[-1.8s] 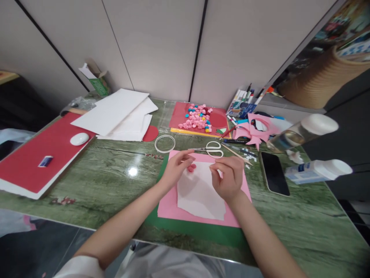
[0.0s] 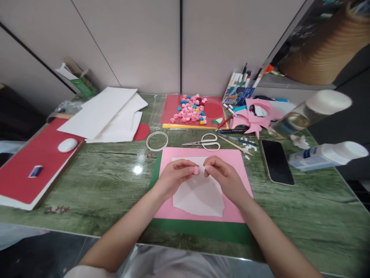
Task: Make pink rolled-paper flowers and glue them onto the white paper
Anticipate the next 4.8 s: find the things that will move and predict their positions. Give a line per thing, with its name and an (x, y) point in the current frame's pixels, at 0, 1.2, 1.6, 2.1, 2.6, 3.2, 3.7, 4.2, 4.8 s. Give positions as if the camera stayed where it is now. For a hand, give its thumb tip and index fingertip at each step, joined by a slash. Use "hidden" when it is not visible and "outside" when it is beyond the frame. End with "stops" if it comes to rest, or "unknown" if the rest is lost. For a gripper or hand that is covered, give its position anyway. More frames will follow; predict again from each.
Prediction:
right hand: (208, 166)/(208, 171) (202, 171)/(202, 173) (201, 172)/(202, 173) (201, 172)/(201, 174) (201, 172)/(201, 174) (201, 172)/(202, 174) (203, 173)/(198, 172) (204, 177)/(196, 171) (204, 174)/(201, 163)

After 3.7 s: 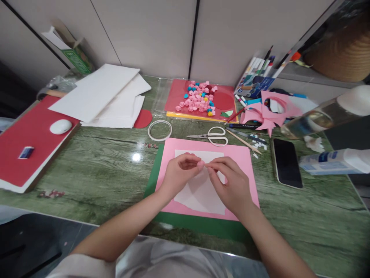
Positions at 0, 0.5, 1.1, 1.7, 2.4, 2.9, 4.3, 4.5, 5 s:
right hand: (211, 170)/(206, 168) (212, 174)/(204, 167) (211, 171)/(208, 159) (211, 169)/(209, 159) (211, 169)/(209, 158) (213, 168)/(210, 158) (211, 168)/(208, 167) stops

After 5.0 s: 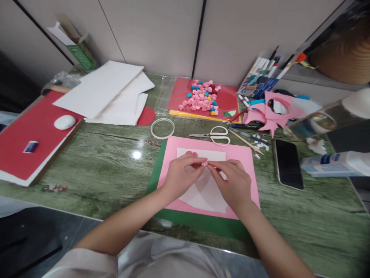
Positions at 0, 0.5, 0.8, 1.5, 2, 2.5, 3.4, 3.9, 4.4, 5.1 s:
left hand: (204, 166)/(208, 160) (203, 166)/(208, 162) (202, 166)/(209, 162) (204, 166)/(207, 162) (203, 166)/(207, 162) (203, 166)/(206, 161) (202, 167)/(208, 164) (208, 172)/(207, 163) stops
right hand: (211, 167)/(209, 165) (211, 168)/(208, 166) (210, 168)/(208, 165) (211, 168)/(207, 166) (210, 169)/(207, 166) (210, 168)/(207, 166) (211, 169)/(211, 171) (213, 170)/(214, 173) (249, 151)/(248, 151) (241, 158)/(241, 154)

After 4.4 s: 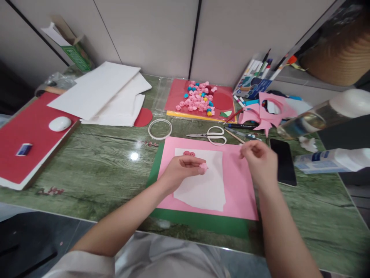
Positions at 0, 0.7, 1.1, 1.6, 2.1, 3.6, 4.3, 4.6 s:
pink rolled-paper flower: (203, 167) (204, 170) (206, 172) (207, 171) (200, 161) (192, 155) (195, 159) hidden
left hand: (205, 172)/(205, 163) (203, 172)/(206, 164) (204, 175)/(207, 167) (206, 174)/(210, 171) (191, 179)/(196, 179) (181, 171)/(192, 160) (186, 169)/(195, 156) (196, 179)/(198, 159)
right hand: (245, 150)/(244, 150) (237, 157)/(237, 153) (214, 173)/(211, 171) (213, 172)/(210, 170) (202, 162)/(206, 166) (197, 159)/(200, 165) (205, 148)/(206, 153) (211, 145)/(209, 151)

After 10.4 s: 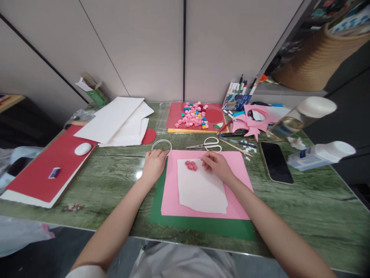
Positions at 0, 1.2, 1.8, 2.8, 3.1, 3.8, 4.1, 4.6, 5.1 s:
thin white tape roll: (162, 148) (195, 158) (192, 157) stops
left hand: (166, 157)/(170, 152) (198, 173)/(202, 163) (196, 171)/(201, 162) (197, 173)/(202, 162) (197, 173)/(201, 162) (197, 173)/(202, 166) (198, 173)/(203, 166) (197, 172)/(201, 162) (196, 172)/(200, 164)
right hand: (203, 158)/(204, 162) (209, 164)/(209, 162) (211, 165)/(205, 160) (207, 167)/(203, 166) (231, 148)/(233, 149) (220, 157)/(214, 153) (210, 164)/(204, 159) (209, 164)/(206, 163) (209, 164)/(206, 163)

